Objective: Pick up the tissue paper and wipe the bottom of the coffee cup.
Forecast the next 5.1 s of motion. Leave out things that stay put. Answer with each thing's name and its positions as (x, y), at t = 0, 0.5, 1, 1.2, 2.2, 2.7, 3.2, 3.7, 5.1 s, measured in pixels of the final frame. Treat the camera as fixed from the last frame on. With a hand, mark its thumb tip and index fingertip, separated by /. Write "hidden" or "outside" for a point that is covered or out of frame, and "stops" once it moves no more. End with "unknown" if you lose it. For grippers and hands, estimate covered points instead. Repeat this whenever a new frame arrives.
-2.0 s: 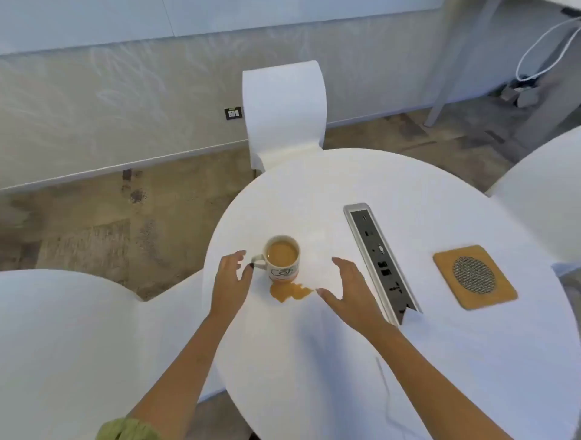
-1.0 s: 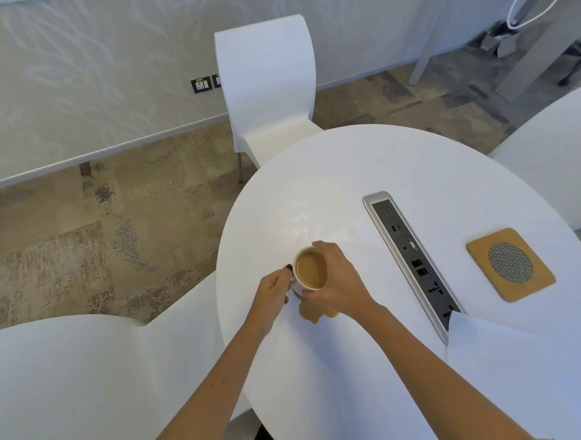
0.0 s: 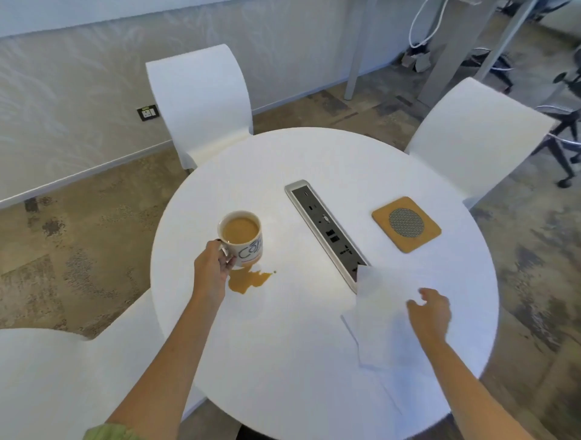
white coffee mug with lettering: (241, 238) (248, 240) (243, 238) (245, 239) (242, 214) (249, 197) (254, 200) (256, 204) (262, 205)
white tissue paper: (397, 318) (399, 318) (394, 310) (393, 309) (346, 241) (271, 244) (266, 240) (264, 244) (253, 254)
left hand: (222, 246)/(220, 253) (227, 247)/(224, 257) (223, 244)/(222, 254) (224, 245)/(223, 253) (217, 218)/(216, 225) (222, 197)/(223, 201) (230, 202)/(230, 210) (230, 207)/(227, 217) (234, 207)/(230, 220)
right hand: (411, 305)/(421, 294) (425, 323)/(441, 319) (439, 294)/(424, 285) (430, 291)/(427, 286) (341, 231)/(350, 218) (288, 219)/(285, 215) (289, 212)/(254, 219) (281, 222)/(272, 208) (264, 250)/(255, 237)

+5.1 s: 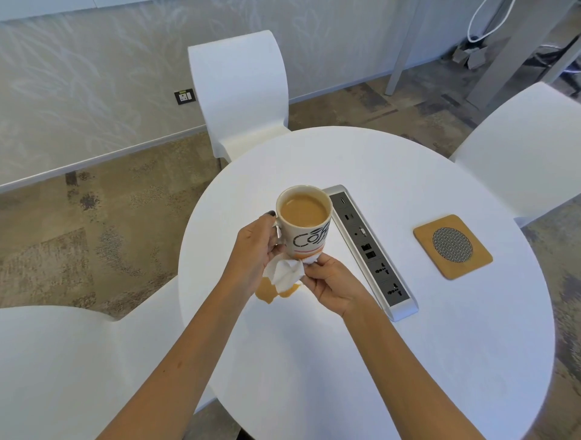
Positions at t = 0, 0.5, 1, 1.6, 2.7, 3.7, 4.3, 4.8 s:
white coffee mug with lettering: (304, 220) (297, 219) (298, 223) (306, 222) (299, 215) (296, 217) stops
white tissue paper: (288, 270) (337, 266) (325, 270) (321, 258) (298, 272) (320, 257) (294, 271) (330, 247)
left hand: (274, 220)/(270, 235) (265, 218)/(267, 228) (267, 222)/(267, 236) (275, 217)/(279, 231) (268, 209)/(263, 223) (264, 214)/(262, 230) (259, 212)/(261, 232) (260, 212)/(257, 236)
right hand: (299, 266)/(291, 251) (349, 258)/(338, 244) (336, 258)/(326, 254) (325, 242)/(322, 229) (303, 260)/(296, 246) (324, 240)/(321, 231) (297, 268)/(291, 263) (338, 241)/(340, 236)

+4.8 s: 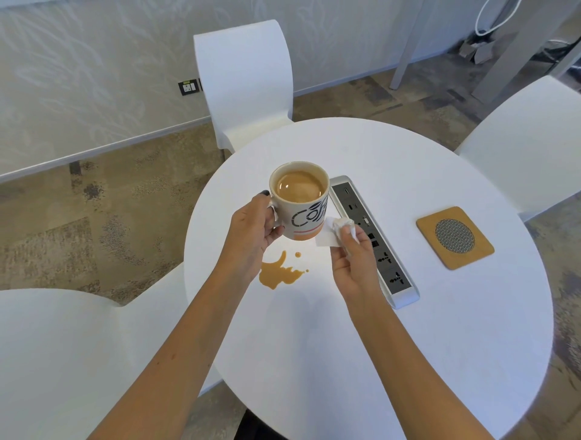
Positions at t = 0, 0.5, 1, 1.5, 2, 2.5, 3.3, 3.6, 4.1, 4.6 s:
white coffee mug with lettering: (300, 200) (306, 200) (304, 202) (301, 200) (303, 207) (296, 201) (297, 191) (299, 185) (312, 179) (315, 184)
white tissue paper: (335, 233) (340, 224) (329, 242) (299, 250) (295, 254) (292, 249) (327, 228) (330, 222) (326, 229) (323, 235)
left hand: (268, 196)/(266, 217) (273, 197)/(275, 217) (271, 200)/(271, 216) (270, 202)/(272, 220) (270, 207)/(265, 227) (262, 200)/(258, 219) (264, 190)/(260, 204) (266, 182)/(260, 197) (278, 175)/(267, 188) (281, 178)/(268, 194)
right hand: (343, 227)/(345, 223) (332, 223)/(336, 213) (320, 242)/(329, 235) (290, 252)/(293, 244) (290, 241)/(286, 232) (292, 249)/(281, 232) (322, 225)/(322, 207) (332, 205)/(324, 196) (301, 204)/(296, 185) (319, 222)/(301, 217)

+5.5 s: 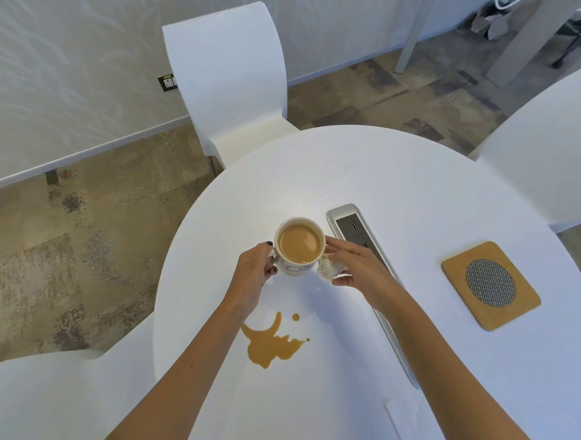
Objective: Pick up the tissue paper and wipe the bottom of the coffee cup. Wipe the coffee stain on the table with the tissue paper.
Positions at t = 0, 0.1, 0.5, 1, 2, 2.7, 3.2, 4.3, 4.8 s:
white tissue paper: (330, 268) (328, 269) (326, 271) (328, 284) (292, 318) (278, 335) (275, 330) (249, 335) (274, 334)
left hand: (268, 248)/(271, 259) (269, 250)/(273, 261) (270, 254)/(275, 266) (264, 250)/(270, 261) (205, 377)/(201, 347) stops
right hand: (330, 256)/(317, 239) (328, 258)/(314, 239) (324, 260)/(311, 241) (325, 276)/(326, 269) (294, 335)/(287, 324) (283, 353)/(282, 347) (273, 344)/(271, 341) (264, 368)/(246, 360) (291, 370)/(274, 351)

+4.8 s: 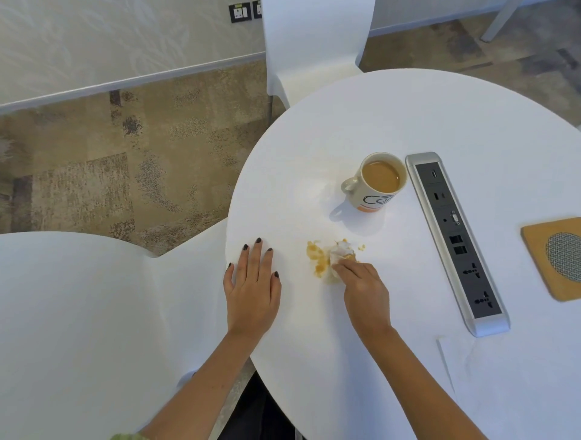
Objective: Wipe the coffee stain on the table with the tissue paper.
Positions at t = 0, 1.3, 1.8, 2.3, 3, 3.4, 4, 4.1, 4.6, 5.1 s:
white tissue paper: (340, 256) (338, 261) (338, 256) (338, 257) (337, 252) (332, 242) (321, 247) (312, 263) (329, 262) (341, 246)
right hand: (351, 291)/(339, 271) (354, 276)/(347, 260) (347, 262)/(344, 259) (347, 251)/(340, 243) (344, 266)/(341, 259) (342, 249)/(334, 242) (330, 255)/(322, 247) (322, 277)/(313, 267) (338, 268)/(333, 260) (348, 252)/(344, 243)

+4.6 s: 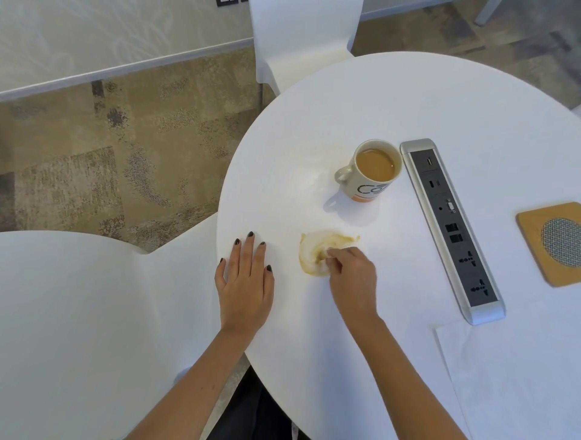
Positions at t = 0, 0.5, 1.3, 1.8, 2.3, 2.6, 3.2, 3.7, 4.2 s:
white tissue paper: (324, 255) (336, 237) (352, 240) (345, 241) (294, 250) (357, 254) (341, 260) (315, 268) (319, 251)
right hand: (333, 261)/(328, 252) (343, 244)/(339, 235) (364, 250)/(361, 247) (353, 249)/(354, 258) (318, 257)/(311, 261) (367, 266)/(365, 264) (349, 270)/(349, 274) (318, 285)/(317, 289) (330, 264)/(330, 263)

